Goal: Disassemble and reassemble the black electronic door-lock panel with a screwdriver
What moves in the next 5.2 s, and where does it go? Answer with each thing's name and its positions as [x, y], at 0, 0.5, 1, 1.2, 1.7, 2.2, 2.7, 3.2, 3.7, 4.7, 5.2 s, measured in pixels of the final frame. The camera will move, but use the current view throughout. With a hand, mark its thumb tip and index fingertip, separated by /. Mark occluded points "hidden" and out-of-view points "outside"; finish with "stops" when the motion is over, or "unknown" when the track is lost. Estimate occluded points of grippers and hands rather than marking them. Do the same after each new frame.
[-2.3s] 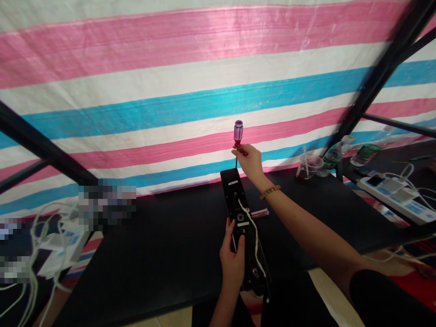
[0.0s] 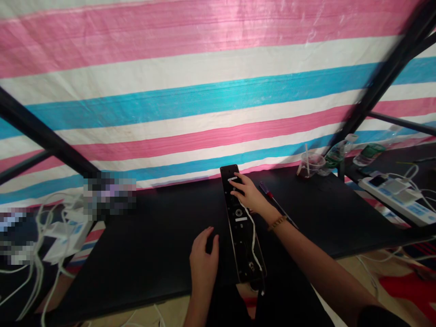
long black metal back plate: [242, 223] [242, 214] [354, 202] [305, 220] [301, 214] stops
small brass-coloured metal plate: hidden hidden [243, 219] [237, 220] [224, 241] [221, 242] stops
left hand: [214, 236]/[212, 229] [228, 236]/[228, 226] [240, 213]/[240, 208] [230, 217]/[230, 211] [221, 234]/[220, 229] [224, 184]/[224, 187] [225, 185]/[225, 188] [218, 208]/[207, 200] [237, 232]/[227, 219] [241, 236]/[229, 222] [241, 236]/[228, 222]
right hand: [233, 191]/[229, 184] [237, 195]/[229, 194] [363, 199]/[352, 191] [301, 178]/[296, 176] [283, 185]/[280, 185] [246, 210]/[242, 203] [265, 208]/[261, 205] [239, 205]/[236, 202] [229, 198]/[226, 199] [240, 189]/[237, 187] [243, 178]/[239, 176]

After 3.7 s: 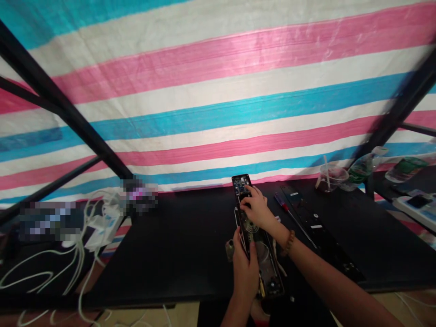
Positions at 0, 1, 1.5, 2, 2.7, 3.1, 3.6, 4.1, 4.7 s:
left hand: [249, 242]/[240, 228] [254, 247]/[241, 231] [253, 247]/[241, 231] [246, 243]/[234, 232] [244, 204]/[234, 189] [238, 203]/[234, 187] [231, 196]/[231, 190] [234, 197]/[235, 190] [234, 198]/[234, 194]
right hand: [242, 206]/[240, 208] [254, 198]/[251, 196] [257, 187]/[253, 185] [264, 196]/[262, 193] [248, 192]/[246, 187] [250, 189]/[246, 193] [249, 189]/[243, 194] [250, 190]/[246, 191] [251, 192]/[248, 186]

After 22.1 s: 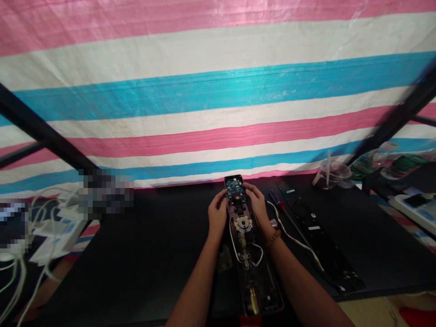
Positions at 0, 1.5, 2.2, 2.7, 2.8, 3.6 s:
right hand: [246, 191]/[243, 187] [229, 188]/[229, 189] [233, 209]/[232, 209] [236, 214]/[233, 213] stops

